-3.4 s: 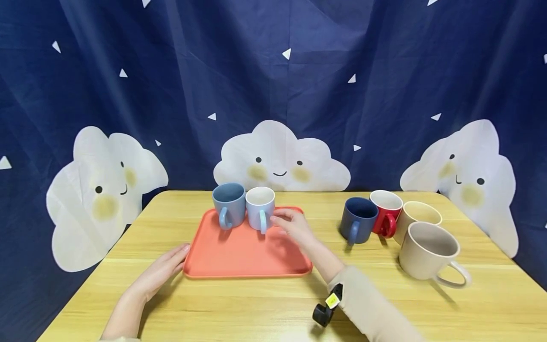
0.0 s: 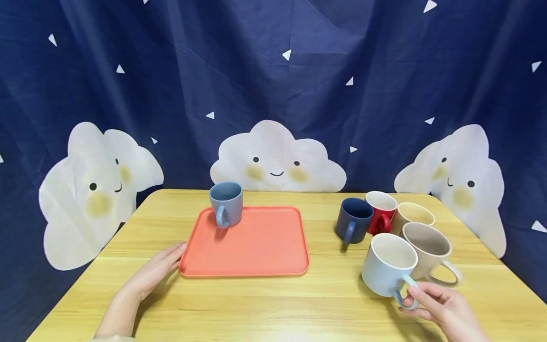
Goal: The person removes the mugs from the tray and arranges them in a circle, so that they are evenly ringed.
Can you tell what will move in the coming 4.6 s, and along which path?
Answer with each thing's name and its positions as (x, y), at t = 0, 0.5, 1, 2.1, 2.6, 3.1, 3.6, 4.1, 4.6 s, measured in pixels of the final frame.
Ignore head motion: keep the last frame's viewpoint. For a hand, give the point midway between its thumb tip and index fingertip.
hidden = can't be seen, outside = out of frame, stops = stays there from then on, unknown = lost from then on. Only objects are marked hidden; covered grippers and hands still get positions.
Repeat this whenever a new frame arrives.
right hand: (405, 293) (412, 303) (415, 301) (397, 268) (317, 252) (265, 224) (233, 215) (217, 217) (214, 220)

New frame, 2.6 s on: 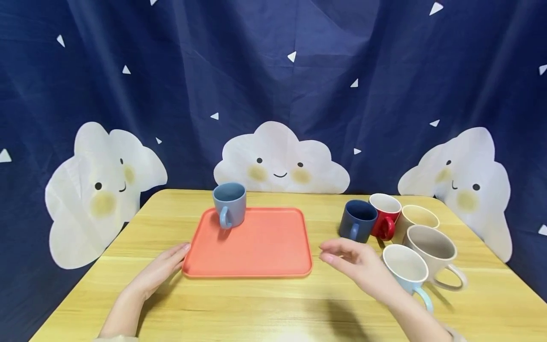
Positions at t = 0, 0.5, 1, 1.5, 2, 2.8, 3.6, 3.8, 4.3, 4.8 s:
slate blue mug: (230, 204) (230, 204) (230, 204) (230, 204) (230, 204) (229, 214) (251, 218) (270, 217) (323, 217) (368, 214)
right hand: (321, 254) (269, 226) (237, 215) (220, 218) (218, 221) (232, 227) (263, 227) (282, 229) (333, 237) (368, 236)

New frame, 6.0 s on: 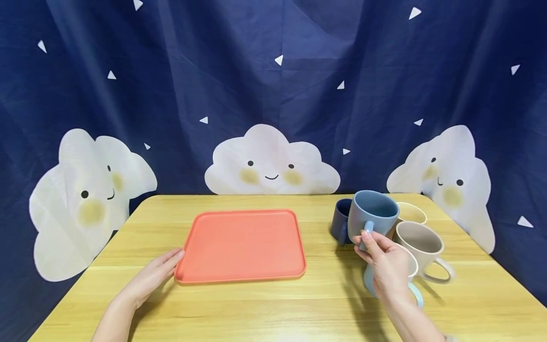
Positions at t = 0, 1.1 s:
slate blue mug: (373, 218) (356, 239)
right hand: (361, 234) (344, 252)

